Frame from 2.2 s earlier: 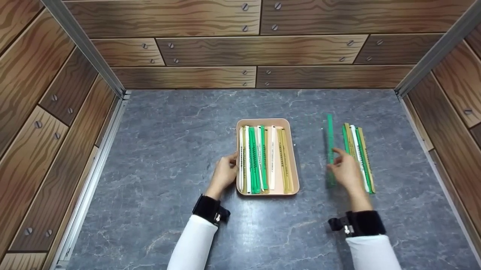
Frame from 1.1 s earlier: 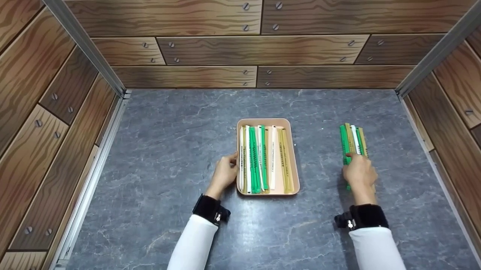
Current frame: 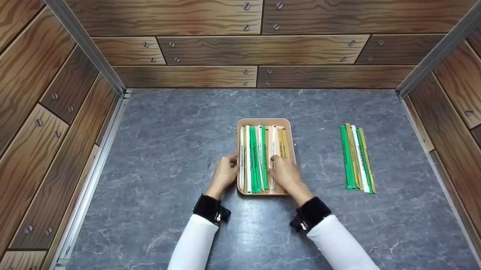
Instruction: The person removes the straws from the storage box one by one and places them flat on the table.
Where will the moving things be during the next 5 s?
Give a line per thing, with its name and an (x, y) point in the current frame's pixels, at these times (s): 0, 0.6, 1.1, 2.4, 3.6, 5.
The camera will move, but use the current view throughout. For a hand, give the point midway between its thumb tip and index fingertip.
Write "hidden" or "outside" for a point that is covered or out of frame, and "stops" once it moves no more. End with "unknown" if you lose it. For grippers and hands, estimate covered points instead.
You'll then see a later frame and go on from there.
white wrapped straw: (273, 156) (274, 155) (289, 140) (339, 153) (342, 156) (342, 156)
left hand: (246, 160) (246, 160) (246, 161) (246, 160) (246, 160) (260, 166)
right hand: (278, 167) (283, 167) (299, 156) (344, 166) (305, 155) (295, 151)

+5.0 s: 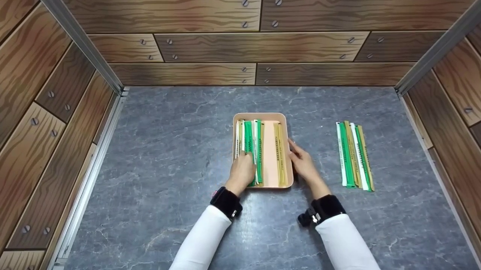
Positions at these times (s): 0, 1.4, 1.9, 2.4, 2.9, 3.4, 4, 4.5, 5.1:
green wrapped straw: (251, 151) (247, 144) (203, 143) (175, 154) (171, 155) stops
left hand: (259, 164) (246, 159) (207, 155) (181, 163) (179, 167) (183, 164) (245, 159) (258, 166) (254, 167)

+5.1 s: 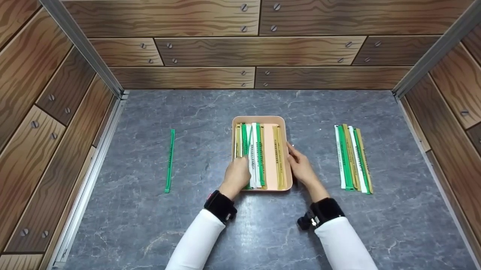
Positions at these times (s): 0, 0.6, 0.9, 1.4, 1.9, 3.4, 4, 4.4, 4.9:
green wrapped straw: (248, 154) (232, 148) (209, 147) (181, 151) (166, 157) stops
left hand: (253, 170) (236, 158) (216, 155) (188, 159) (173, 164) (232, 159) (254, 168) stops

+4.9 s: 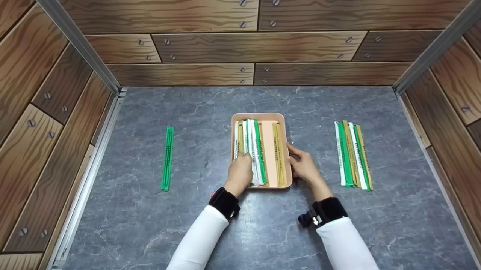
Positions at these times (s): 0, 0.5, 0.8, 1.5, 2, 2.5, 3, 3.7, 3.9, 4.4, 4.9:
white wrapped straw: (246, 151) (245, 151) (242, 148) (189, 153) (174, 155) stops
left hand: (254, 167) (252, 163) (246, 158) (194, 163) (181, 164) (180, 164) (184, 162) (251, 162) (258, 162) stops

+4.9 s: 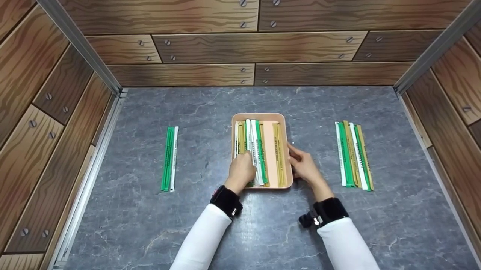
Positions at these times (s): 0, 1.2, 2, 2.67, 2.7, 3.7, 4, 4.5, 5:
white wrapped straw: (249, 150) (192, 140) (160, 158) stops
left hand: (258, 167) (193, 157) (166, 174) (170, 170) (170, 170) (226, 155) (247, 158) (253, 167) (252, 165)

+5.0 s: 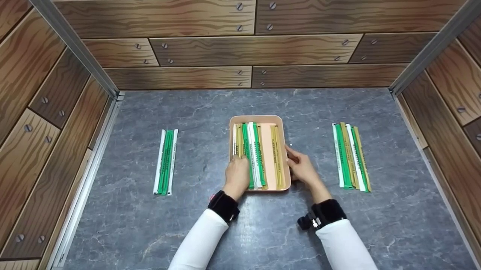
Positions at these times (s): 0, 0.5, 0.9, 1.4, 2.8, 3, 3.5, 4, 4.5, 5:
yellow wrapped straw: (240, 154) (243, 154) (243, 153) (243, 149) (170, 157) (167, 158) (171, 160) stops
left hand: (250, 167) (252, 165) (250, 162) (246, 160) (178, 165) (175, 167) (176, 168) (206, 164) (250, 165) (251, 170)

